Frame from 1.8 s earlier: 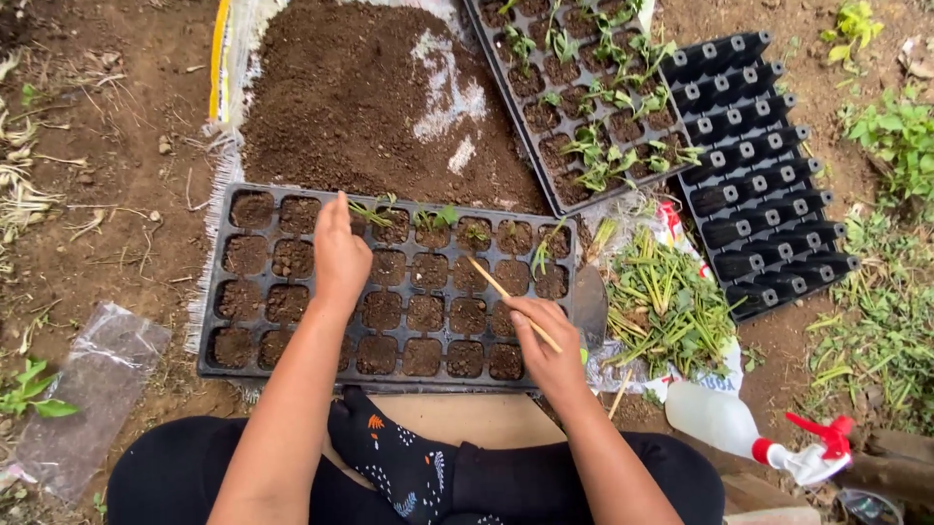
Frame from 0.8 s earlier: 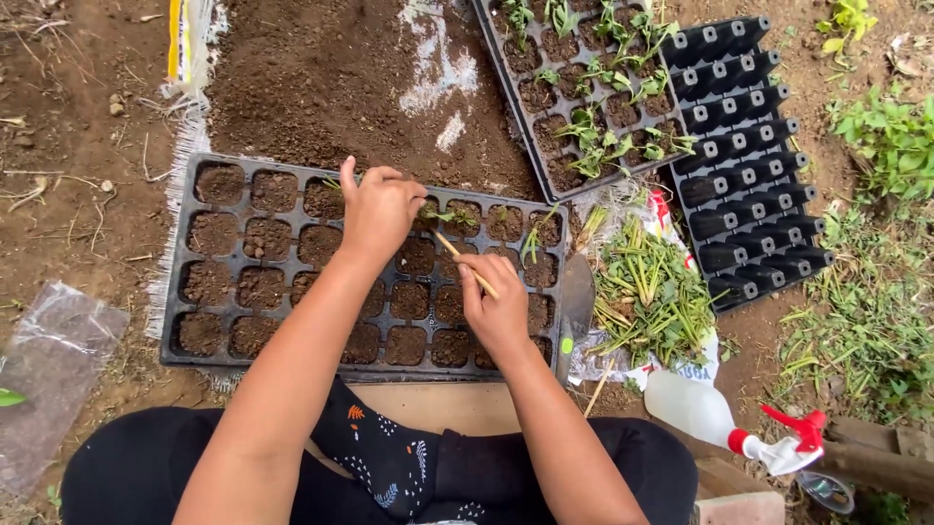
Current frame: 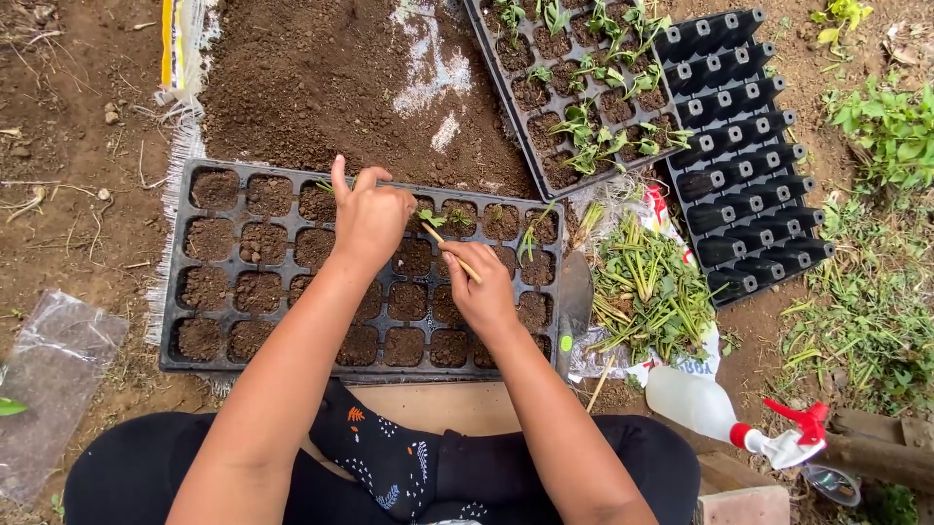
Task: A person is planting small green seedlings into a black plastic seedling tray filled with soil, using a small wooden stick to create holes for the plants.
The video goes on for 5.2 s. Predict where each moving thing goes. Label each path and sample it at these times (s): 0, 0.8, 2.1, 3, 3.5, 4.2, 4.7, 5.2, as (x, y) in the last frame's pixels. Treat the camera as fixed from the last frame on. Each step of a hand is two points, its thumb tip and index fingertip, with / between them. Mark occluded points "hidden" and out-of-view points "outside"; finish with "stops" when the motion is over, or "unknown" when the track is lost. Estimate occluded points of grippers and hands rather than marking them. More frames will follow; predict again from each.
thin wooden stick: (452, 252) (457, 212) (401, 245) (397, 247) (401, 244) (397, 252) (409, 250) (410, 235)
branched thin green seedling: (330, 188) (328, 187) (354, 184) (360, 195) (361, 195) (366, 191) (368, 184) (360, 192)
left hand: (406, 210)/(409, 207) (410, 215)/(410, 211) (351, 193)/(349, 186) (347, 205)/(356, 193) (344, 197)/(350, 195) (352, 199)/(354, 189) (375, 195)/(356, 175) (360, 198)/(359, 191)
right hand: (449, 252)/(438, 246) (457, 212)/(448, 208) (400, 247)/(389, 240) (396, 249)/(384, 241) (402, 246)/(387, 240) (401, 251)/(384, 248) (408, 249)/(395, 247) (412, 237)/(400, 233)

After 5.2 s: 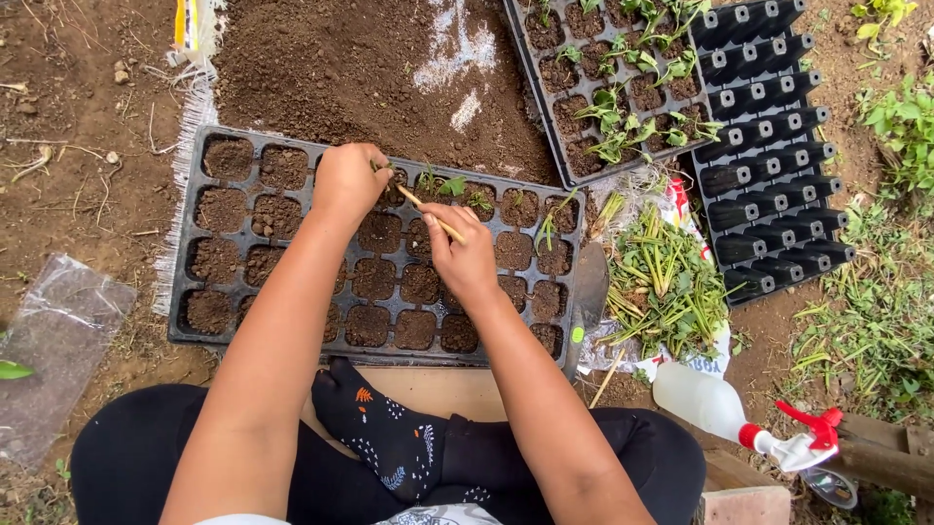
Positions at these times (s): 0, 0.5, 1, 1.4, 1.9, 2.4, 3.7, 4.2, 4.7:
thin wooden stick: (430, 213) (433, 204) (469, 254) (724, 288) (699, 269) (695, 272) (560, 302) (614, 289) (625, 259)
short green stem cutting: hidden hidden hidden hidden hidden hidden (515, 291) (491, 254) (526, 230)
left hand: (379, 174)/(379, 166) (383, 187)/(380, 180) (392, 183)/(388, 170) (386, 182)/(360, 133) (361, 317)/(340, 271) (397, 331)/(390, 295) (519, 318)/(528, 309) (503, 265)/(509, 256) (534, 256)/(526, 241)
right hand: (432, 215)/(420, 210) (439, 205)/(425, 196) (475, 263)/(457, 250) (724, 308)/(717, 288) (669, 288)/(687, 264) (667, 289)/(682, 269) (536, 330)/(548, 319) (621, 292)/(608, 282) (627, 259)/(616, 251)

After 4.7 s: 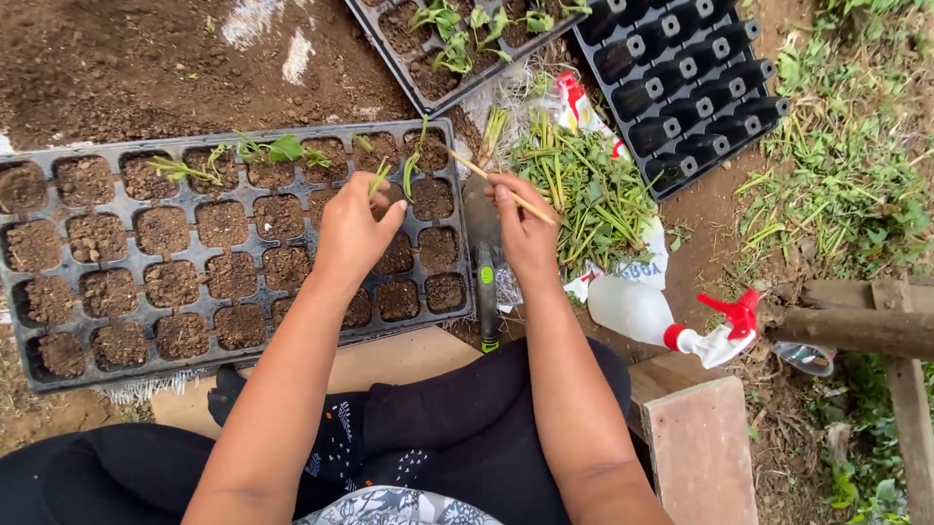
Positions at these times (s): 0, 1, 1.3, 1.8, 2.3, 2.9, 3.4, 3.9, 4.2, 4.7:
thin wooden stick: (501, 185) (479, 181) (476, 178) (481, 148) (471, 153) (483, 155) (490, 156) (475, 152) (474, 154) (464, 155)
short green stem cutting: (379, 178) (405, 143) (416, 132) (422, 127) (424, 130) (427, 135) (427, 132) (430, 133) (427, 134) (431, 144)
left hand: (396, 207)/(385, 191) (403, 166)/(405, 151) (409, 154)/(402, 118) (415, 145)/(415, 123) (414, 147)/(414, 125) (410, 150)/(413, 126) (412, 147)/(415, 140) (411, 142)/(411, 145) (411, 140)/(410, 146) (415, 170)/(416, 148)
right hand: (502, 185)/(489, 178) (482, 181)/(467, 173) (477, 175)/(463, 171) (473, 142)/(462, 149) (465, 147)/(455, 156) (480, 149)/(469, 156) (487, 147)/(474, 158) (472, 147)/(459, 154) (468, 147)/(455, 154) (455, 146)/(443, 156)

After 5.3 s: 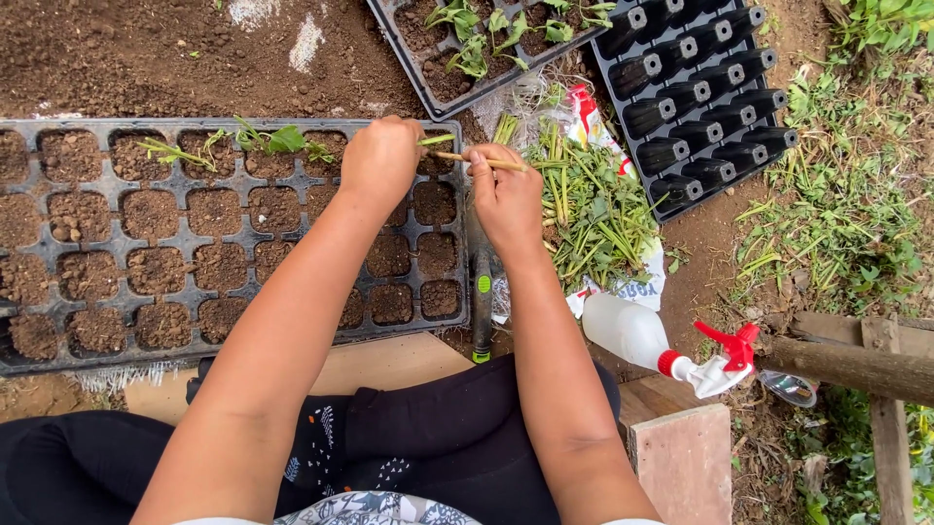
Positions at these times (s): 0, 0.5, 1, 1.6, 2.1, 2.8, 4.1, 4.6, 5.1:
thin wooden stick: (479, 160) (483, 171) (491, 159) (488, 152) (520, 160) (510, 239) (481, 235) (472, 234) (484, 219)
short green stem cutting: (435, 140) (438, 134) (441, 133) (437, 135) (438, 133) (314, 191) (408, 216) stops
left hand: (409, 138)/(407, 146) (415, 141)/(409, 145) (418, 145)/(409, 145) (416, 146)/(409, 145) (419, 146)/(416, 132) (331, 202)/(352, 196) (408, 217)/(413, 208) stops
right hand: (477, 152)/(463, 161) (477, 161)/(466, 172) (495, 146)/(478, 156) (493, 141)/(472, 149) (527, 147)/(506, 157) (504, 238)/(490, 230) (485, 232)/(470, 229) (475, 233)/(460, 232) (489, 217)/(471, 214)

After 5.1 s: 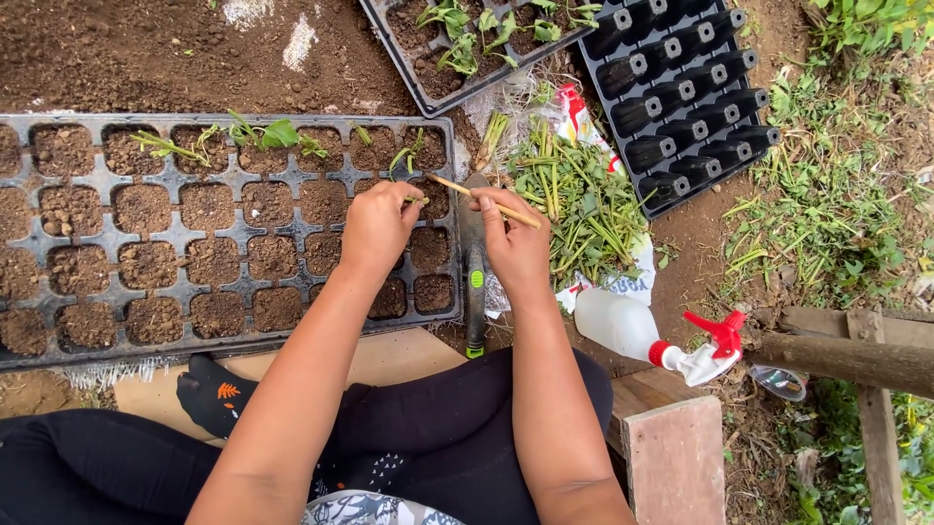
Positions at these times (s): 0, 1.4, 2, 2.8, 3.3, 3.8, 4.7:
thin wooden stick: (483, 200) (478, 222) (481, 211) (491, 210) (624, 199) (579, 190) (600, 175)
left hand: (412, 203)/(416, 196) (410, 198)/(416, 190) (409, 196)/(414, 187) (397, 211)/(394, 188) (230, 276)/(227, 250) (307, 308)/(316, 288) (324, 319)/(331, 297)
right hand: (488, 198)/(470, 195) (475, 216)/(461, 221) (482, 206)/(466, 211) (492, 205)/(476, 210) (639, 200)/(617, 183) (552, 215)/(575, 185) (566, 189)/(592, 165)

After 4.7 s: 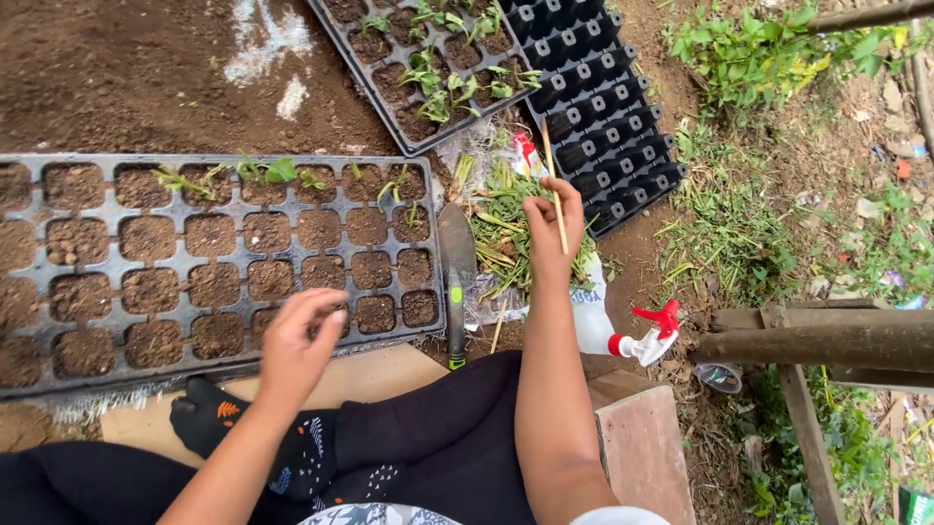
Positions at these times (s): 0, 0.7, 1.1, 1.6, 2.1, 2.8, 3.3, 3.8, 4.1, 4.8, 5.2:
thin wooden stick: (555, 187) (420, 248) (429, 239) (408, 232) (407, 238) (425, 235) (415, 238) stops
leafy green seedling: (537, 195) (308, 257) (299, 228) (340, 218) (349, 221) (360, 222) stops
left hand: (340, 313)/(346, 294) (331, 266)/(329, 253) (321, 230)/(319, 218) (340, 223)/(345, 217) (348, 225)/(347, 221) stops
right hand: (530, 200)/(548, 180) (416, 254)/(404, 241) (413, 234)/(407, 232) (398, 231)/(390, 227) (399, 237)/(389, 233) (411, 228)/(401, 227) (402, 233)/(392, 232) (403, 234)/(394, 232) (402, 234)/(392, 231) (411, 239)/(397, 237) (405, 239)/(394, 242)

